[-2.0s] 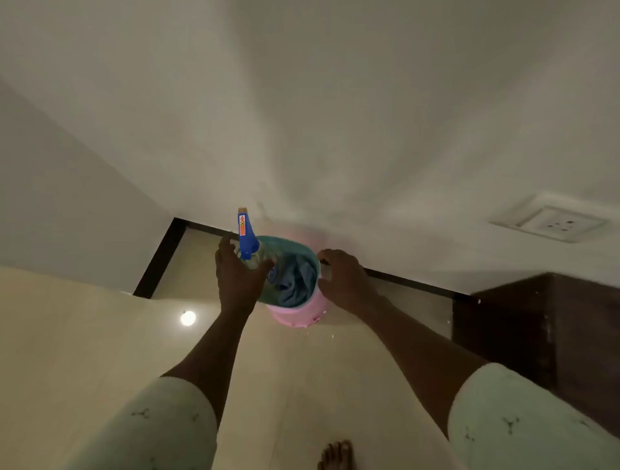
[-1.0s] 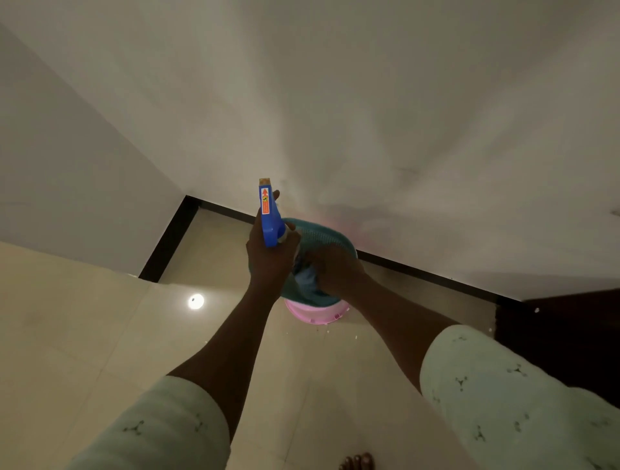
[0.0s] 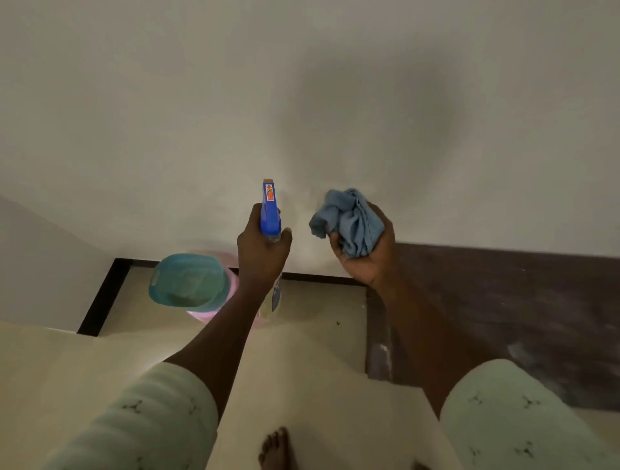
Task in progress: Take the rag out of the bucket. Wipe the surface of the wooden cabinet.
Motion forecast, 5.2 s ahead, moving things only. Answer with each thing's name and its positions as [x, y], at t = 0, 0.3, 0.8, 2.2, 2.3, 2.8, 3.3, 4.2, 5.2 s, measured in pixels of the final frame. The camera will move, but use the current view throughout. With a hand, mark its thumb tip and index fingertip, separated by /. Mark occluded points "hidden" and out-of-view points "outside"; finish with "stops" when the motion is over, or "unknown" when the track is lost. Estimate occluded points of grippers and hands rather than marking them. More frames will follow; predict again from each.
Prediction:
clear spray bottle with blue trigger head: [271, 264] [397, 311] [452, 353] [600, 379] [566, 386] [416, 348] [379, 319] [369, 302] [374, 323]
blue cleaning rag: [349, 223] [531, 229] [612, 253] outside outside [550, 288] [448, 305] [404, 258] [395, 317]
left hand: [288, 230]/[277, 218] [419, 269]/[404, 252] [481, 311]/[465, 306] outside/[616, 340] [596, 353]/[576, 342] [439, 311]/[430, 306] [405, 297]/[395, 285] [382, 284]/[378, 275] [388, 302]/[383, 292]
right hand: [363, 204]/[343, 205] [532, 206]/[519, 207] [610, 230]/[593, 236] outside outside [531, 282]/[537, 286] [443, 324]/[438, 299] [393, 272]/[392, 255] [406, 346]/[399, 325]

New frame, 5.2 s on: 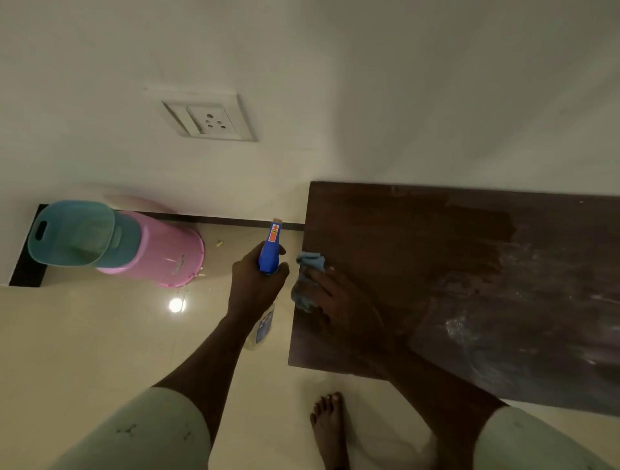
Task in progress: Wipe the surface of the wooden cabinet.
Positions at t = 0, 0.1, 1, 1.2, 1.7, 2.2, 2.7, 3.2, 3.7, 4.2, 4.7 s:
clear spray bottle with blue trigger head: [263, 293] [263, 298] [285, 328] [289, 325] [327, 292] [472, 276] [408, 295] [361, 276] [324, 283] [327, 290] [381, 331]
blue cleaning rag: [309, 279] [311, 282] [336, 309] [371, 306] [378, 261] outside outside [617, 229] [460, 211] [380, 240] [437, 261]
left hand: [288, 264]/[281, 250] [287, 269]/[278, 256] [310, 293]/[299, 285] [318, 292]/[307, 279] [369, 254]/[366, 245] [528, 244]/[522, 230] [454, 255]/[442, 243] [413, 238]/[404, 226] [376, 250]/[364, 234] [378, 254]/[371, 243] [432, 288]/[421, 271]

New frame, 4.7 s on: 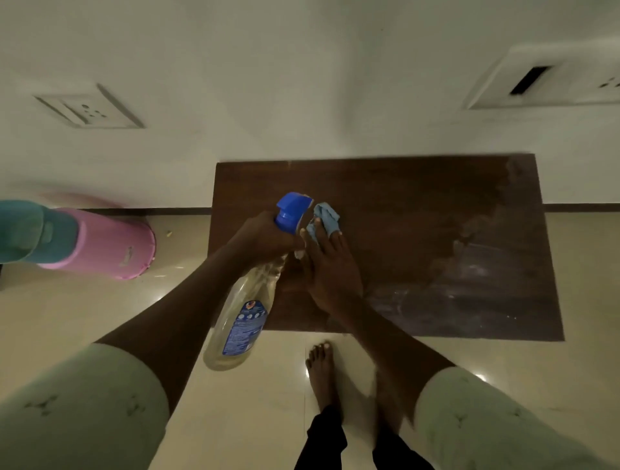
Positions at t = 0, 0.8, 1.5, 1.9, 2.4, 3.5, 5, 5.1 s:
clear spray bottle with blue trigger head: [258, 284] [278, 332] [358, 364] [284, 351] [274, 337] [402, 335] [416, 264] [414, 261]
blue cleaning rag: [323, 223] [418, 235] [530, 206] [401, 283] [331, 285] [459, 273] [536, 205] [460, 203]
left hand: [301, 244]/[294, 231] [314, 284]/[304, 265] [421, 333]/[405, 311] [337, 317]/[335, 298] [314, 291]/[308, 284] [450, 295]/[443, 279] [462, 224]/[450, 211] [460, 222]/[448, 208]
right hand: [303, 258]/[305, 230] [421, 267]/[408, 237] [531, 203]/[526, 193] [382, 308]/[388, 280] [315, 327]/[309, 288] [434, 309]/[441, 275] [511, 228]/[521, 199] [443, 243]/[447, 205]

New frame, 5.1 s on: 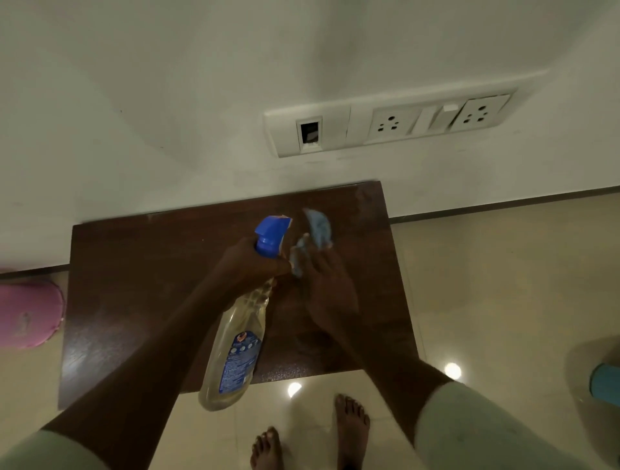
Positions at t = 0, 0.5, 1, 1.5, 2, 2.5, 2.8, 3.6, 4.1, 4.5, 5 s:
clear spray bottle with blue trigger head: [247, 313] [246, 306] [234, 325] [120, 369] [34, 370] outside outside outside outside [219, 461] [253, 441]
blue cleaning rag: [313, 238] [369, 189] [366, 185] [302, 209] [220, 214] [141, 222] [83, 247] [113, 350] [323, 345] [302, 340] [295, 347]
left hand: [291, 266]/[282, 252] [289, 257]/[277, 245] [276, 277]/[269, 260] [163, 310]/[160, 294] [85, 313]/[80, 300] [26, 314]/[28, 307] [18, 323]/[15, 319] [41, 425]/[40, 416] outside/[167, 467] [245, 439]/[238, 423] [280, 424]/[274, 414]
right hand: [303, 279]/[301, 242] [351, 210]/[357, 184] [356, 202]/[358, 190] [292, 230]/[300, 208] [213, 235]/[217, 216] [147, 239]/[140, 218] [87, 274]/[78, 251] [133, 378]/[104, 361] [321, 357]/[323, 338] [300, 357]/[309, 327] [300, 361]/[304, 338]

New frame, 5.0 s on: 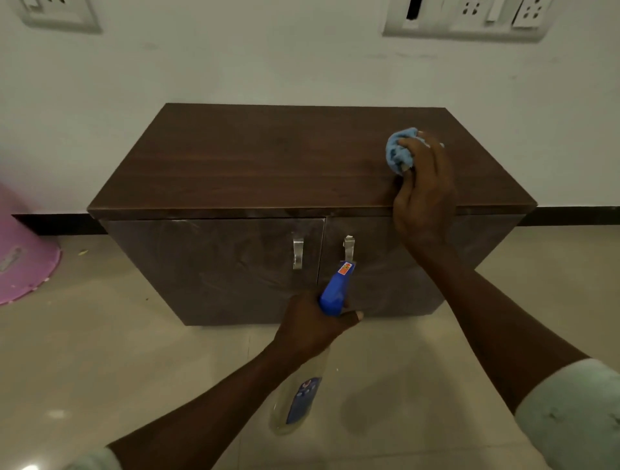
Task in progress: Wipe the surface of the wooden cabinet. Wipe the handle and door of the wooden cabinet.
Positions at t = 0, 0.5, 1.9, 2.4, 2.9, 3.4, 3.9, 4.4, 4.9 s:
clear spray bottle with blue trigger head: [314, 351] [318, 352] [273, 366] [240, 353] [246, 343] [240, 341] [239, 326] [238, 331] [245, 327]
blue cleaning rag: [406, 149] [407, 149] [398, 153] [294, 264] [300, 273] [293, 281] [292, 285] [309, 284] [297, 265]
left hand: [360, 312]/[348, 307] [357, 305]/[342, 309] [301, 316]/[288, 319] [266, 308]/[256, 312] [266, 303]/[257, 305] [261, 294]/[254, 298] [256, 280]/[247, 290] [255, 288]/[246, 286] [262, 283]/[253, 281]
right hand: [412, 162]/[416, 141] [414, 160]/[417, 139] [406, 169]/[403, 144] [290, 283]/[286, 270] [296, 271]/[309, 257] [302, 264]/[289, 266] [287, 263]/[301, 248] [306, 287]/[303, 274] [284, 271]/[293, 249]

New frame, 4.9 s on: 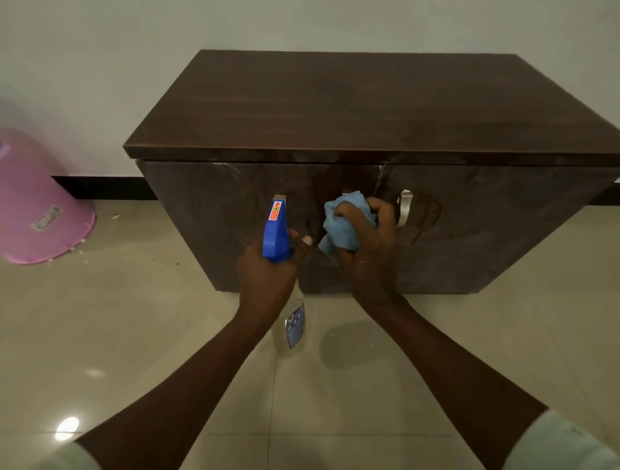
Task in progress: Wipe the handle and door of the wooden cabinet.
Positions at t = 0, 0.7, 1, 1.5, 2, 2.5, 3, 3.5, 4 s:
clear spray bottle with blue trigger head: [287, 286] [282, 292] [283, 290] [286, 284] [276, 290] [302, 282] [309, 288] [305, 291] [315, 288]
blue cleaning rag: [345, 221] [339, 230] [349, 240] [335, 278] [332, 263] [397, 217] [386, 227] [391, 240] [398, 232]
left hand: [305, 240]/[296, 237] [304, 245]/[293, 244] [303, 243]/[294, 245] [307, 238]/[298, 234] [296, 243]/[287, 243] [324, 236]/[315, 232] [332, 241]/[321, 238] [326, 245]/[317, 244] [340, 246]/[332, 240]
right hand: [330, 229]/[342, 203] [322, 228]/[336, 208] [345, 216]/[377, 203] [332, 253]/[340, 250] [339, 244]/[330, 245] [381, 221]/[399, 197] [377, 223]/[391, 207] [386, 235]/[408, 226] [386, 237]/[409, 229]

